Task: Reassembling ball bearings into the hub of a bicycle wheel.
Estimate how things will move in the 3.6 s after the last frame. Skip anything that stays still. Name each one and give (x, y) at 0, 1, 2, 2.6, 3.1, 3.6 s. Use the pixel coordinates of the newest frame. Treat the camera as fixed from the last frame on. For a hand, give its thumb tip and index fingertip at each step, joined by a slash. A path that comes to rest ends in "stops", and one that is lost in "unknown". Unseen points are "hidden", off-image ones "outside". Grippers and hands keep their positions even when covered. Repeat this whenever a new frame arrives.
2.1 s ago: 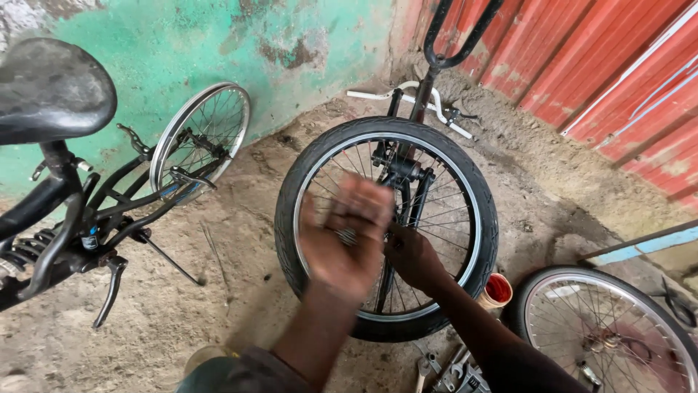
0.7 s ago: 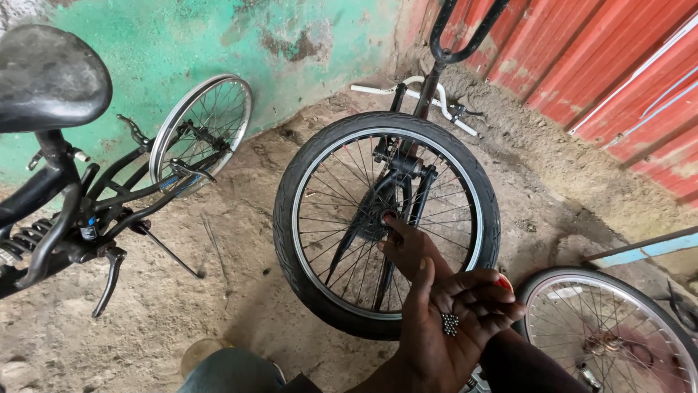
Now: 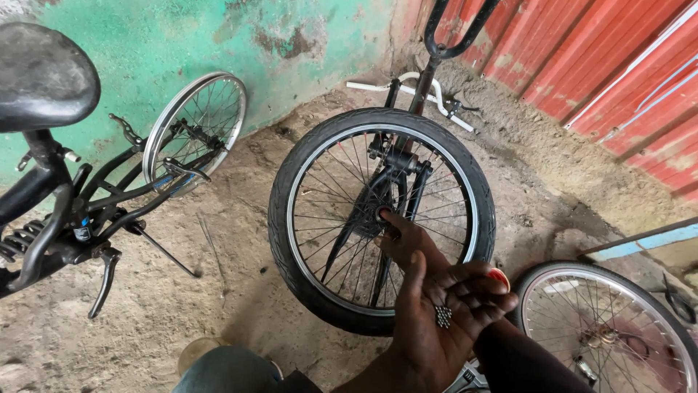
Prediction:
bunch of small steel ball bearings: (443, 317) (432, 298) (448, 322) (336, 231) (282, 210) (289, 218)
left hand: (408, 252)/(484, 269) (385, 238)/(474, 243) (412, 256)/(500, 271) (272, 191)/(349, 163) (208, 176)/(273, 141) (236, 173)/(283, 169)
right hand: (407, 281)/(408, 258) (421, 297)/(422, 272) (393, 228)/(397, 205) (446, 178)/(445, 164) (407, 205)/(403, 181) (396, 266)/(394, 244)

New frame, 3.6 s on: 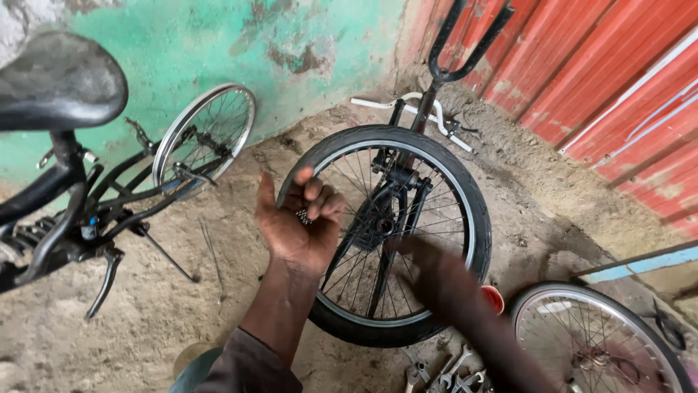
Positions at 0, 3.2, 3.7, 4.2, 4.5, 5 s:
bunch of small steel ball bearings: (303, 217) (364, 261) (370, 261) (336, 233) (313, 232) hidden
left hand: (255, 172)/(301, 171) (280, 215)/(375, 164) (289, 216)/(384, 166) (254, 191)/(333, 147) (293, 190)/(302, 206) (388, 200)/(405, 239)

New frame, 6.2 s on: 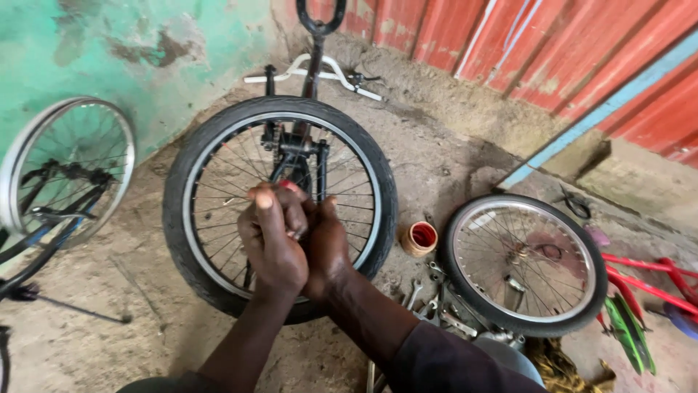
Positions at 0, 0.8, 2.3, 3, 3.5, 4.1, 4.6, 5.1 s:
bunch of small steel ball bearings: hidden (302, 227) hidden (249, 215) (196, 218) hidden hidden hidden
left hand: (256, 191)/(303, 218) (223, 209)/(306, 191) (261, 204)/(305, 185) (141, 208)/(233, 130) (129, 205)/(159, 185) (142, 185)/(159, 199) (177, 190)/(185, 202) (154, 194)/(159, 208)
right hand: (341, 200)/(302, 205) (348, 192)/(302, 202) (367, 168)/(286, 149) (477, 142)/(397, 129) (455, 137)/(380, 143) (358, 187)/(344, 183) (312, 292)/(308, 263) (321, 287)/(319, 263)

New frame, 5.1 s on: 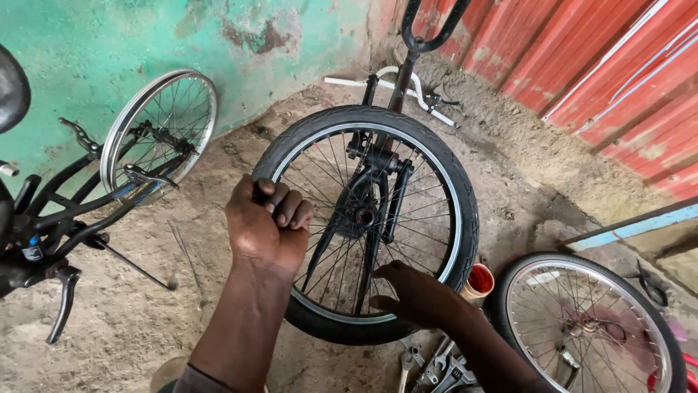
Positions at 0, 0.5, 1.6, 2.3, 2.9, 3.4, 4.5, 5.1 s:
bicycle wheel with thick black tire and open hub: (363, 223) (365, 226) (394, 212) (483, 138) (471, 129) (399, 233) (363, 212) (358, 224)
left hand: (253, 178)/(260, 193) (262, 177)/(271, 186) (165, 155)/(176, 167) (173, 156)/(201, 149) (168, 161)/(194, 155) (177, 166)/(185, 178) (246, 170)/(258, 181) (260, 170)/(272, 183)
right hand: (376, 302)/(375, 276) (368, 261)/(397, 233) (405, 215)/(444, 198) (441, 225)/(517, 234) (435, 217)/(501, 224) (418, 228)/(464, 222) (357, 234)/(389, 226) (346, 241)/(371, 230)

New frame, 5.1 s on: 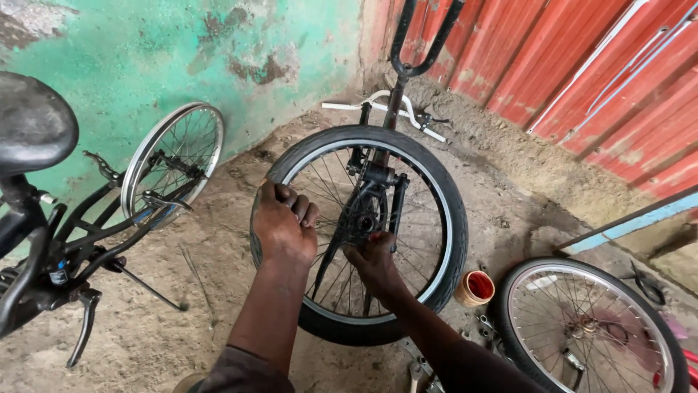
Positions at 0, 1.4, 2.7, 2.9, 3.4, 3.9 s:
bunch of small steel ball bearings: hidden (322, 230) (334, 241) (333, 242) (340, 243) (343, 245)
bicycle wheel with thick black tire and open hub: (360, 233) (330, 238) stops
left hand: (267, 185)/(279, 195) (268, 209)/(321, 177) (267, 211)/(339, 183) (268, 211)/(342, 185) (285, 207)/(349, 186) (295, 207)/(354, 190)
right hand: (349, 249)/(372, 239) (362, 245)/(354, 219) (358, 244)/(341, 226) (353, 245)/(342, 227) (368, 216)/(353, 225) (361, 218)/(358, 232)

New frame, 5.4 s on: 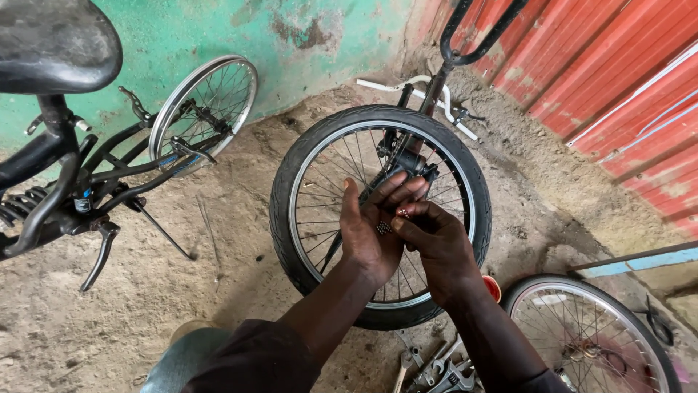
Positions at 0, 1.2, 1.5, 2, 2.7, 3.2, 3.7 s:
right hand: (392, 221)/(396, 215) (396, 217)/(403, 217) (402, 209)/(403, 217) (413, 201)/(403, 214) (413, 207)/(405, 222) (417, 202)/(403, 219) (402, 218)/(397, 211)

